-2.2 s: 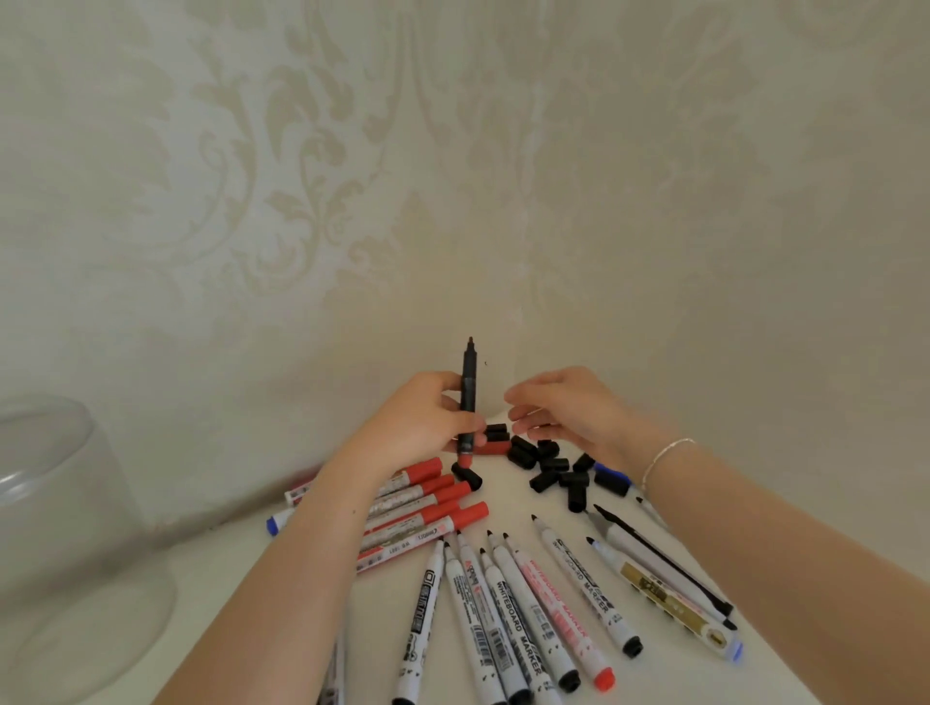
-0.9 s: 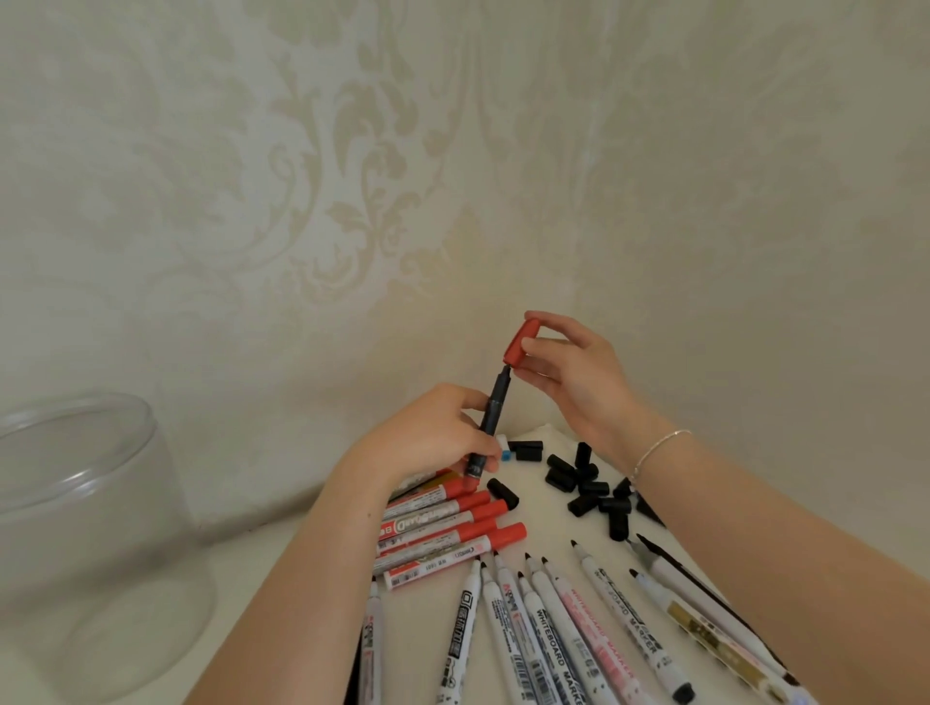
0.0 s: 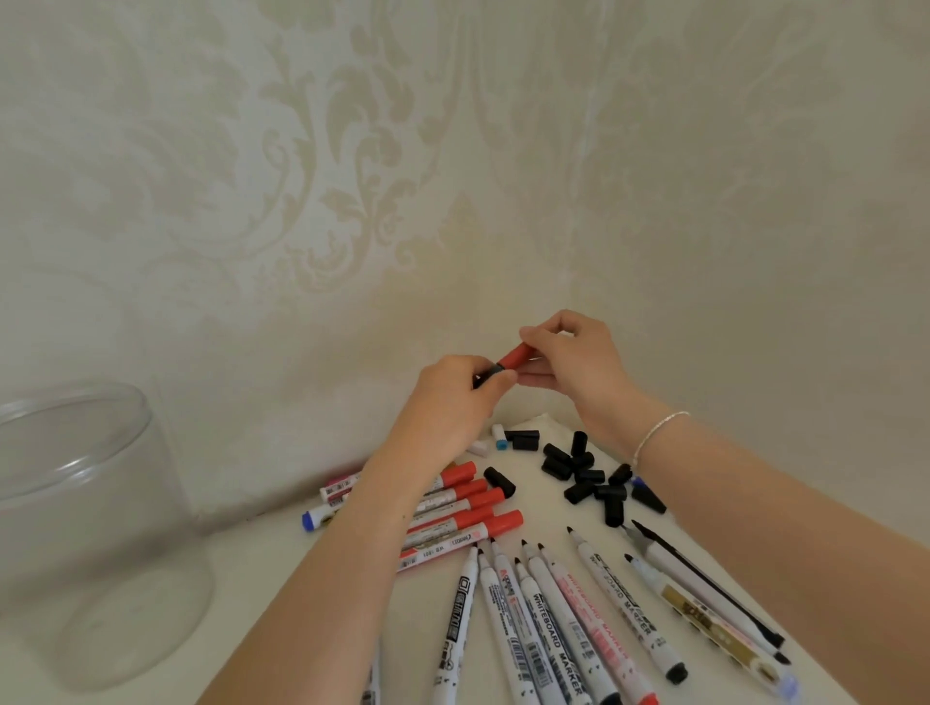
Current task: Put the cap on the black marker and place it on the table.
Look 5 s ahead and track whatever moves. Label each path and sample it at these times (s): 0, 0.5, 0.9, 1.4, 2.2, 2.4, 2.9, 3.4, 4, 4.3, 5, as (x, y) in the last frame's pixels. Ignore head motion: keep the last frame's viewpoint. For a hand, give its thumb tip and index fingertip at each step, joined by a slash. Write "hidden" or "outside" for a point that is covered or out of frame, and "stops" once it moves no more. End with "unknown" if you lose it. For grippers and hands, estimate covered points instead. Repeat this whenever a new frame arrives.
black marker with red end: (481, 381) (409, 477) (418, 516) stops
red marker cap: (516, 356) (483, 464) (480, 500) stops
white marker with pink label: (593, 625) (593, 625) (593, 625) (594, 629) (496, 423) (430, 383) (429, 374) (438, 380) (440, 384) (449, 390) (448, 390)
black marker cap: hidden hidden hidden hidden hidden hidden hidden (548, 470) (533, 353) (516, 325) (485, 326)
left hand: (513, 364)/(513, 386) (467, 472)/(457, 465) (461, 516)/(454, 496) (473, 490)/(461, 481) (517, 395)/(524, 392) (441, 354)/(461, 352) (447, 321)/(470, 342) (461, 327)/(482, 348) (473, 337)/(494, 349) (486, 345)/(508, 354) (484, 340)/(498, 363)
right hand: (525, 331)/(527, 337) (507, 465)/(507, 455) (572, 501)/(568, 495) (561, 560)/(588, 538) (513, 386)/(505, 399) (502, 452)/(500, 449) (525, 441)/(523, 444) (552, 465)/(545, 459) (530, 345)/(516, 336) (524, 317)/(518, 318) (489, 323)/(482, 313)

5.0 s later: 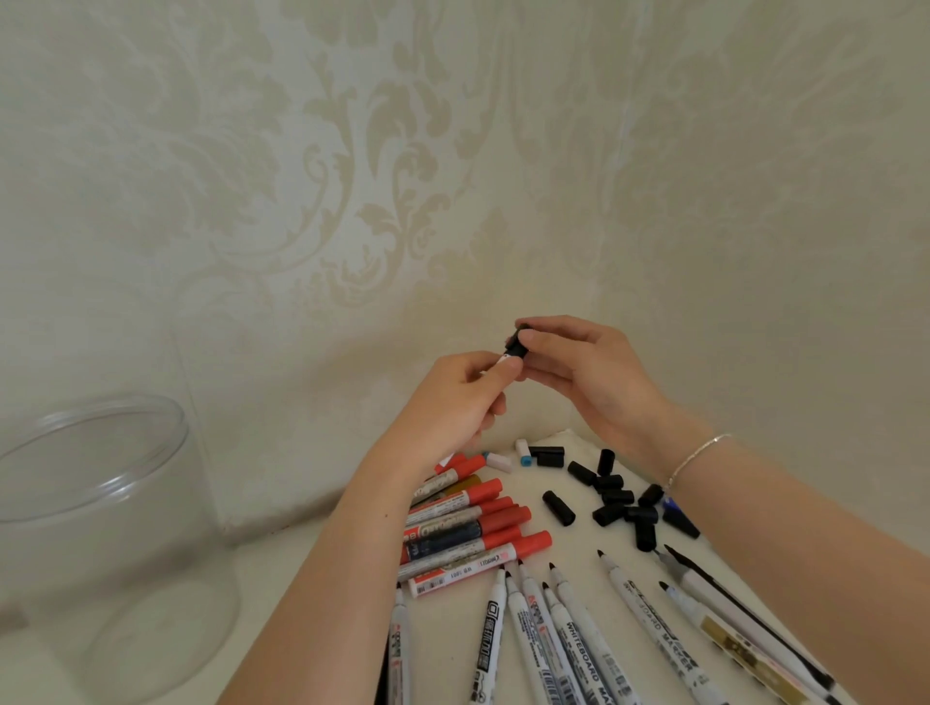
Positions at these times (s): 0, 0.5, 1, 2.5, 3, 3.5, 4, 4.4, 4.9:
white marker with pink label: (480, 407) (489, 404) (498, 426) (443, 496) (437, 501) stops
black marker cap: (517, 342) (520, 338) (534, 374) (482, 478) stops
white marker with black end: (594, 641) (594, 641) (594, 641) (594, 641) (583, 542) (502, 428) (510, 406) (509, 401) (511, 414)
black marker cap: (558, 507) (558, 507) (558, 507) (558, 507) (558, 507) (558, 507) (606, 364) (610, 375) (575, 381)
left hand: (516, 356)/(529, 380) (520, 347)/(539, 371) (526, 374)/(536, 406) (445, 481)/(453, 464) (541, 452)/(525, 468) (520, 401)/(527, 416) (536, 389)/(555, 376) (534, 379)/(558, 371) (538, 390)/(559, 385)
right hand: (522, 339)/(514, 329) (525, 327)/(518, 322) (535, 364)/(529, 363) (592, 631)/(598, 608) (579, 534)/(587, 527) (563, 481)/(565, 473) (595, 362)/(590, 346) (597, 364)/(571, 359) (569, 366)/(569, 356)

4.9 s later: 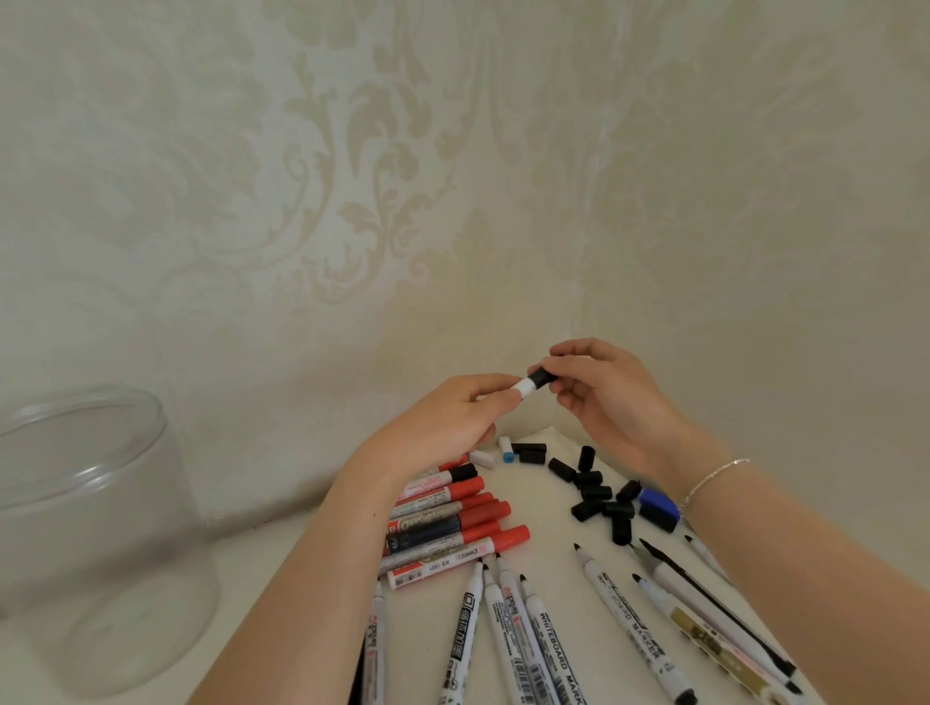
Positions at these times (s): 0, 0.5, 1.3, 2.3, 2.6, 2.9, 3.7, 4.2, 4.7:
white marker with black end: (491, 410) (483, 404) (531, 410) (563, 598) (579, 628) (599, 637) (607, 633) stops
black marker cap: (543, 376) (532, 369) (585, 376) (642, 528) hidden hidden hidden hidden hidden
blue marker with gold label: (715, 645) (715, 645) (715, 645) (715, 645) (715, 645) (715, 645) (717, 654) (760, 472) (777, 449)
left hand: (516, 386)/(536, 382) (521, 368)/(530, 372) (563, 389)/(574, 400) (587, 548)/(591, 533) (576, 564)/(568, 551) (580, 584)/(572, 570) (653, 465)/(669, 469) (681, 505)/(676, 501) (690, 488)/(679, 479)
right hand: (546, 364)/(547, 353) (530, 355)/(518, 350) (552, 363)/(561, 381) (614, 547)/(636, 518) (578, 534)/(613, 529) (598, 527)/(621, 520) (669, 591)/(659, 562) (709, 441)/(734, 428) (738, 404)/(748, 408)

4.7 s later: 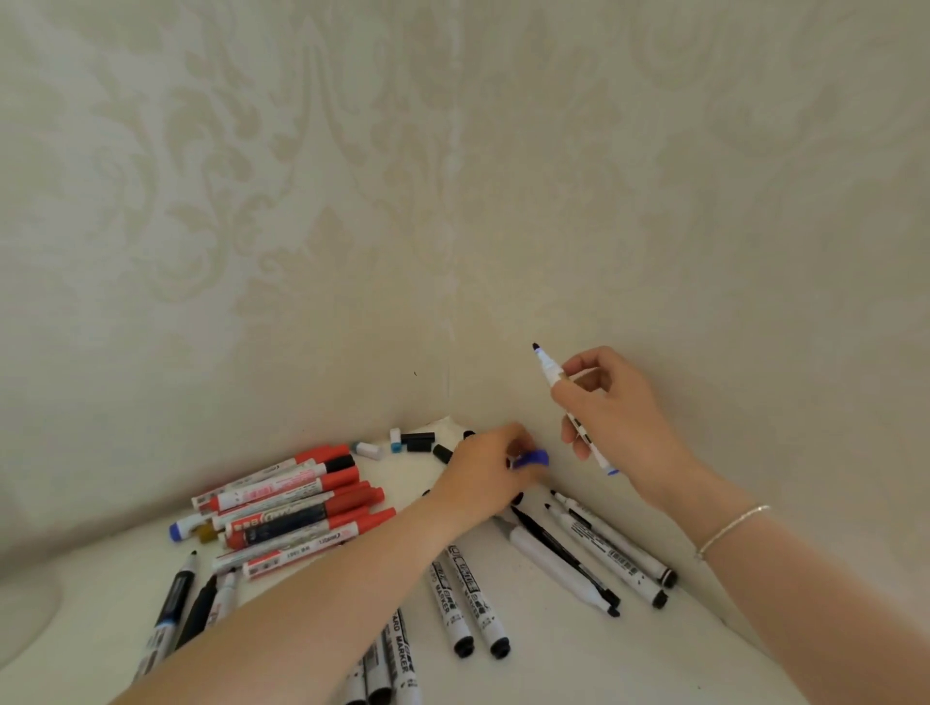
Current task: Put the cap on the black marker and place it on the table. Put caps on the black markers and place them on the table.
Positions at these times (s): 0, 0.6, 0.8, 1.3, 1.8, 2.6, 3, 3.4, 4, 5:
blue marker with gold label: (575, 411) (500, 430) (491, 439) (378, 428) (338, 407) (284, 460) (252, 474) stops
blue marker cap: (530, 459) (449, 388) (452, 414) (365, 398) (310, 358) (331, 447) stops
all-black marker: (198, 611) (198, 611) (198, 611) (198, 611) (198, 611) (198, 611) (198, 611) (179, 691) outside (368, 600)
white marker with black band: (166, 621) (166, 621) (166, 621) (166, 621) (166, 621) (166, 621) (166, 621) outside outside (287, 554)
slim white marker with red print: (222, 600) (222, 600) (222, 600) (222, 600) (222, 600) (222, 600) (222, 600) (207, 681) (315, 693) (392, 616)
white marker with black label: (302, 630) (302, 630) (302, 630) (302, 630) (302, 630) (302, 630) (302, 630) (302, 630) (364, 651) (450, 597)
white marker with barcode: (351, 648) (351, 648) (351, 648) (351, 648) (351, 648) (351, 648) (351, 648) (351, 648) (383, 673) (456, 606)
grayish marker with red print: (372, 637) (372, 637) (372, 637) (372, 637) (372, 637) (372, 637) (372, 637) (372, 637) (415, 673) (496, 602)
white marker with black lettering: (400, 654) (400, 654) (400, 654) (400, 654) (400, 654) (400, 654) (400, 654) (400, 654) (442, 682) (520, 605)
left hand: (541, 459)/(534, 452) (442, 372)/(454, 373) (457, 392)/(454, 393) (396, 410)/(402, 391) (332, 375)/(310, 361) (311, 455)/(326, 437) (251, 544)/(217, 548) (211, 635)/(170, 659) (305, 672)/(282, 694) (401, 561)/(381, 558)
right hand: (550, 375)/(562, 378) (478, 425)/(479, 408) (465, 429)/(469, 408) (391, 418)/(388, 401) (349, 435)/(358, 396) (417, 534)/(439, 500) (366, 537)/(388, 527) (317, 556)/(331, 544) (323, 601)/(337, 593) (438, 500)/(426, 495)

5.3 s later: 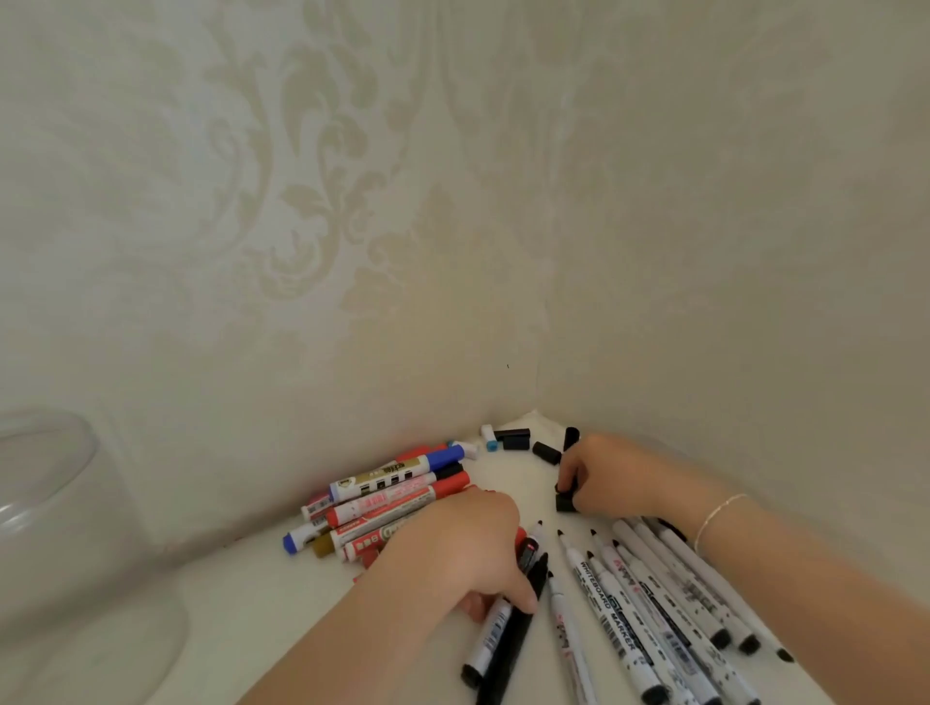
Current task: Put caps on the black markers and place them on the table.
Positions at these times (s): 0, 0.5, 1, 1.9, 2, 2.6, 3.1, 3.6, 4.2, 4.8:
all-black marker: (513, 632) (504, 631) (501, 607) (505, 595) (504, 592) (515, 540) (523, 546) (520, 540) (517, 541) (515, 535)
white marker with black band: (500, 611) (490, 609) (464, 603) (472, 611) stops
black marker cap: (546, 452) (546, 452) (543, 443) (505, 487) stops
black marker cap: hidden hidden hidden (587, 468) (589, 458) (570, 424) (577, 450) stops
black marker cap: hidden hidden hidden hidden hidden (613, 487) (611, 488) (598, 457) (590, 480) (590, 480)
black marker cap: hidden hidden hidden hidden hidden hidden hidden hidden (624, 477) (591, 450)
left hand: (537, 597)/(497, 575) (531, 609)/(499, 575) (525, 586)/(506, 575) (526, 571)/(515, 562) (525, 570)/(512, 565) (528, 518)/(520, 518) (544, 526)/(531, 522) (539, 524)/(525, 521) (535, 522)/(525, 518) (532, 516)/(522, 512)
right hand: (570, 495)/(553, 492) (561, 450)/(544, 435) (545, 447)/(534, 442) (589, 470)/(578, 466) (580, 460)/(573, 453) (570, 427)/(553, 416) (627, 474)/(594, 479) (591, 456)/(568, 442) (635, 485)/(630, 482) (596, 451)/(582, 437)

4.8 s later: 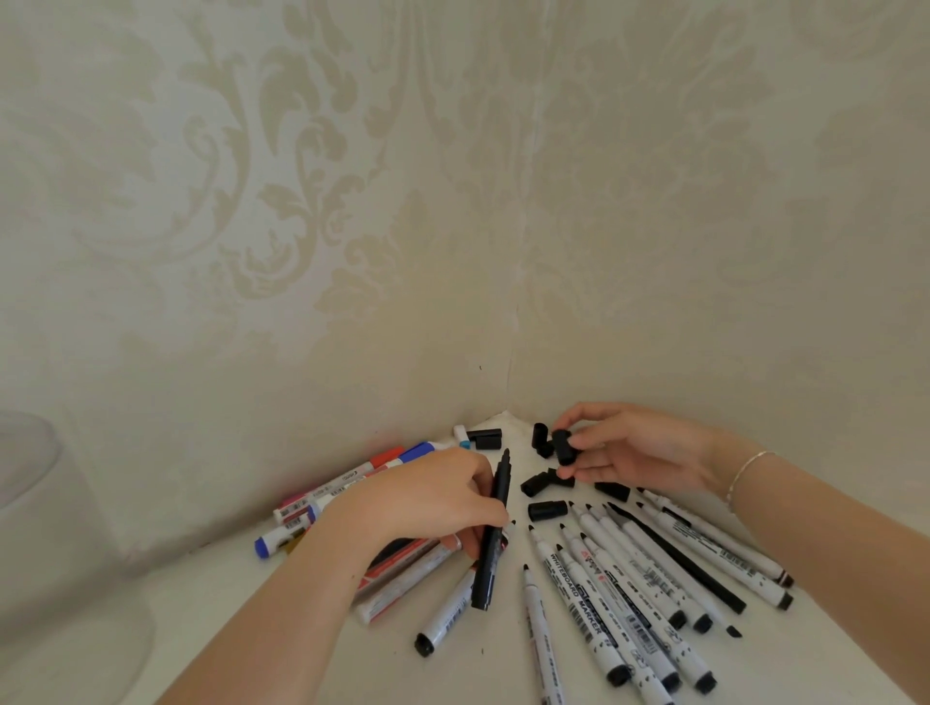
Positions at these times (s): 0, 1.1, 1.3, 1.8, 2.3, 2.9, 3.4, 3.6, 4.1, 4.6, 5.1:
all-black marker: (493, 529) (492, 517) (492, 515) (468, 448) (467, 449) (447, 421) (451, 418) (447, 419) (445, 422) (458, 419) (457, 418)
black marker cap: (564, 446) (543, 426) (524, 434) (504, 404) (532, 382) (551, 490) stops
black marker cap: hidden hidden hidden hidden (595, 466) (596, 467) (557, 404) (571, 436) (589, 465) (540, 373) (521, 376)
left hand: (508, 512)/(498, 508) (509, 497)/(506, 493) (510, 497)/(508, 493) (483, 421)/(496, 443) (499, 402)/(512, 424) (476, 393)/(491, 411) (483, 394)/(500, 412) (476, 394)/(492, 413) (476, 395)/(490, 413) (495, 400)/(510, 407) (492, 397)/(508, 409)
right hand: (568, 448)/(554, 434) (534, 414)/(529, 411) (520, 425)/(519, 416) (507, 386)/(508, 387) (534, 366)/(529, 368) (610, 465)/(605, 469) (554, 405)/(523, 398) (560, 435)/(544, 431) (595, 460)/(572, 458) (540, 370)/(521, 372) (523, 374)/(510, 368)

